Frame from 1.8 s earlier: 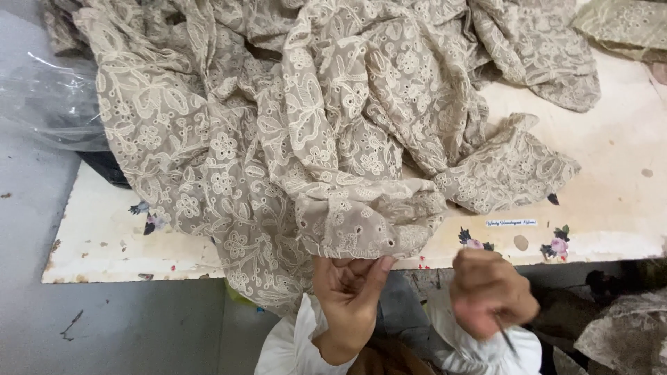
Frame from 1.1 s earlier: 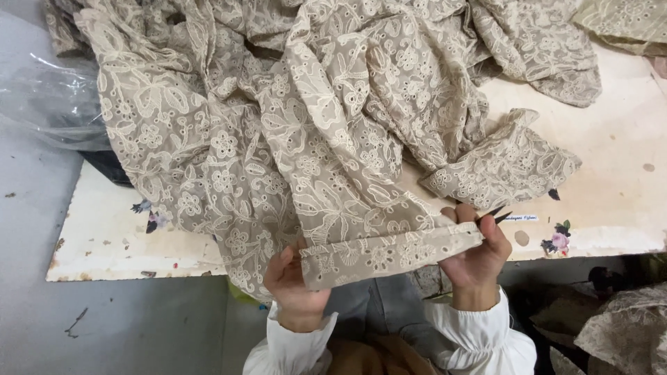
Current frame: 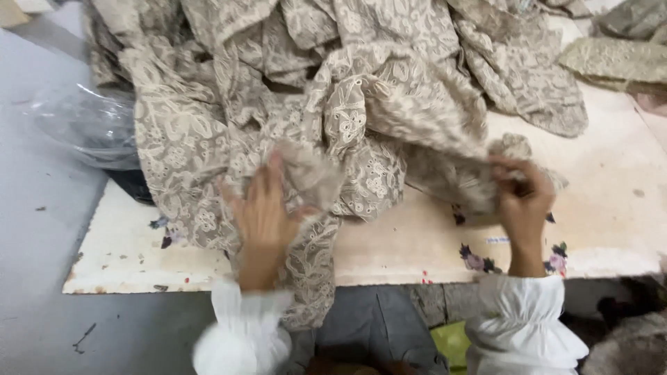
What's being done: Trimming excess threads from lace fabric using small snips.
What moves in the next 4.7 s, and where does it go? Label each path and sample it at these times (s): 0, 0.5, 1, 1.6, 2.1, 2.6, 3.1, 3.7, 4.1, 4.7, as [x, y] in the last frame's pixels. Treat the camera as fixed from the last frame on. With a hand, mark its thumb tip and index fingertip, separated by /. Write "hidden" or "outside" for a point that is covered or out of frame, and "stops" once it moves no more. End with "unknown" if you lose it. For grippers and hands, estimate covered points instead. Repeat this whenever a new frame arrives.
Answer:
beige lace garment: [360, 161] [339, 191] [347, 191] [352, 181] [328, 167] [336, 182] [351, 183] [356, 184] [360, 188] [348, 199]
small dark thread snips: [518, 185] [579, 199] [450, 229] hidden hidden [432, 275] [566, 242] [549, 272] [623, 232] [572, 174]
left hand: [311, 195]/[324, 194] [137, 187]/[130, 163] [320, 161]/[329, 144] [271, 109]/[293, 117] [233, 136]/[222, 104] [450, 230]/[448, 234] [448, 248]/[448, 260] [440, 260]/[445, 270] [394, 253]/[393, 252] [393, 237]/[380, 263]
right hand: [503, 178]/[498, 166] [554, 195]/[546, 185] [434, 235]/[422, 221] [469, 115]/[484, 106] [452, 208]/[451, 200] [421, 264]/[419, 258] [526, 218]/[512, 227] [531, 268]/[493, 234] [574, 201]/[560, 205] [547, 159]/[546, 155]

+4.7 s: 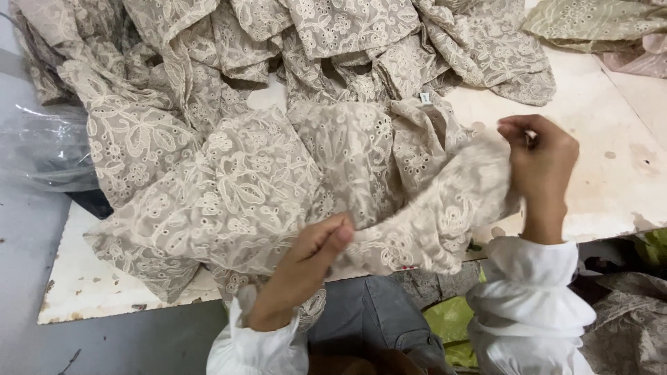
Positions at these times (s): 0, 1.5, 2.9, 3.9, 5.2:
small dark thread snips: [529, 140] [437, 233] [414, 240] [496, 265] [430, 240]
left hand: [350, 228]/[342, 255] [390, 250]/[394, 231] [376, 257]/[384, 227] [361, 262]/[354, 218] [360, 258]/[340, 213]
right hand: [506, 127]/[504, 123] [401, 225]/[400, 227] [396, 252]/[400, 235] [462, 252]/[463, 259] [417, 246]/[426, 235]

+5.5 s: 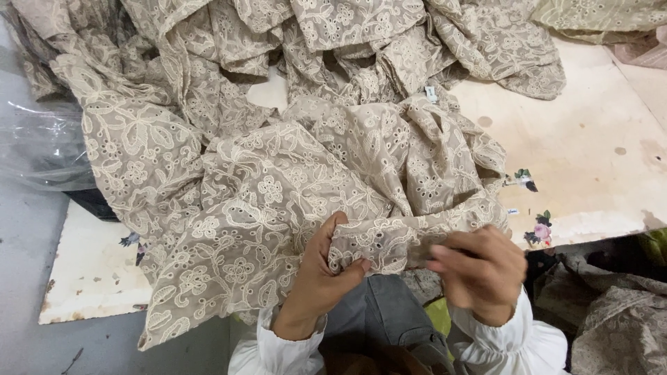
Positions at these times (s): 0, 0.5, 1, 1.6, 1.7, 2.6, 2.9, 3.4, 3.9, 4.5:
beige lace garment: [323, 193] [328, 204] [332, 201] [320, 204] [322, 202] [320, 204] [317, 205] [319, 209] stops
small dark thread snips: [450, 253] [494, 214] [440, 229] [454, 263] [445, 241] [486, 267] [548, 321] [530, 227] [457, 221] [432, 230]
left hand: [365, 263]/[346, 216] [327, 228]/[318, 237] [353, 229]/[348, 221] [362, 242]/[367, 238] [374, 248]/[374, 239] [379, 244]/[380, 261] [373, 246]/[379, 268] [401, 291]/[414, 268] [387, 265]/[404, 222] [388, 264]/[407, 218]
right hand: [428, 260]/[435, 254] [452, 220]/[457, 215] [395, 235]/[397, 224] [421, 266]/[424, 211] [400, 263]/[393, 209] [447, 259]/[436, 276] [512, 340]/[496, 336] [482, 211]/[467, 224] [446, 225]/[438, 205] [417, 241]/[413, 224]

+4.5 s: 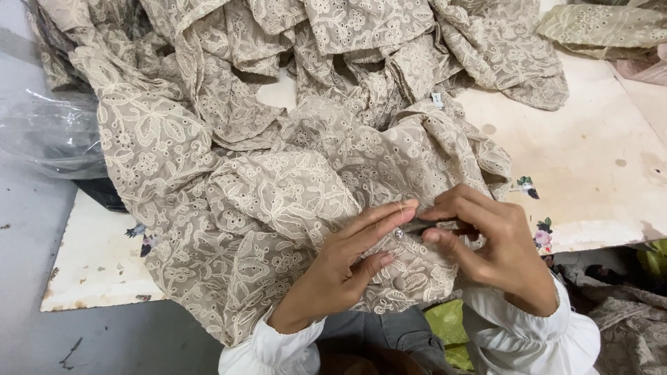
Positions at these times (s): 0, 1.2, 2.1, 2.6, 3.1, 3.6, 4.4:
beige lace garment: [333, 198] [337, 198] [339, 195] [338, 192] [338, 192] [340, 206] [325, 220]
small dark thread snips: [438, 224] [449, 266] [437, 263] [442, 239] [427, 242] [447, 275] [411, 328]
left hand: [397, 253]/[415, 210] [394, 242]/[404, 233] [391, 239]/[395, 236] [388, 242]/[390, 236] [393, 243]/[393, 237] [164, 262]/[184, 270] [368, 285]/[370, 293]
right hand: [424, 234]/[420, 219] [415, 256]/[423, 236] [400, 235]/[403, 224] [431, 246]/[439, 228] [424, 238]/[429, 236] [425, 239]/[434, 241] [381, 319]/[385, 301]

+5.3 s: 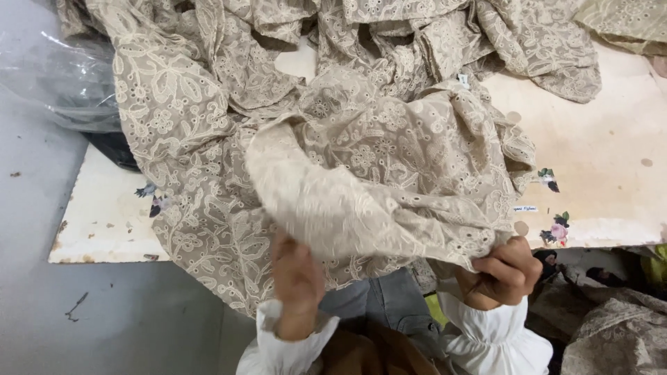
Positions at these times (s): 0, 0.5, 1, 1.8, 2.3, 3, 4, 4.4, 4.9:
small dark thread snips: [474, 285] [426, 257] [448, 287] [477, 240] [471, 212] [446, 253] [452, 236] [449, 237] [445, 264]
left hand: [294, 256]/[296, 240] [358, 225]/[373, 243] [354, 248]/[335, 228] [368, 252]/[365, 251] [399, 227]/[407, 218] [392, 225]/[404, 217] [390, 244]/[401, 232] [389, 248]/[399, 241] [388, 237]/[411, 244]
right hand: [463, 258]/[480, 262] [404, 251]/[412, 227] [448, 251]/[453, 248] [446, 242]/[435, 218] [435, 218]/[435, 225] [419, 232]/[425, 227] [436, 244]/[457, 233] [425, 245]/[441, 233] [444, 268]/[442, 253]

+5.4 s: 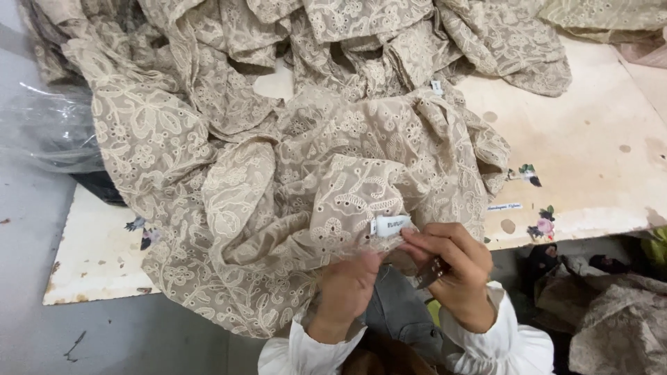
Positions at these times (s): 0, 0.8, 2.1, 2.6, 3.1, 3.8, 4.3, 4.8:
beige lace garment: [333, 198] [335, 197] [331, 195] [334, 192] [330, 194] [319, 191] [328, 166] [318, 174]
small dark thread snips: [430, 273] [432, 247] [460, 293] [460, 353] [429, 288] [422, 230] [544, 142] [402, 226]
left hand: [362, 243]/[386, 229] [372, 257]/[368, 258] [365, 254]/[368, 253] [335, 228]/[357, 210] [322, 226]/[338, 188] [316, 207]/[327, 203] [308, 226]/[309, 252] [300, 224]/[312, 211]
right hand: [401, 249]/[412, 234] [420, 256]/[433, 246] [412, 267]/[415, 262] [455, 358]/[421, 351] [403, 269]/[412, 258] [403, 214]/[402, 202] [546, 113]/[526, 116] [387, 208]/[398, 189]

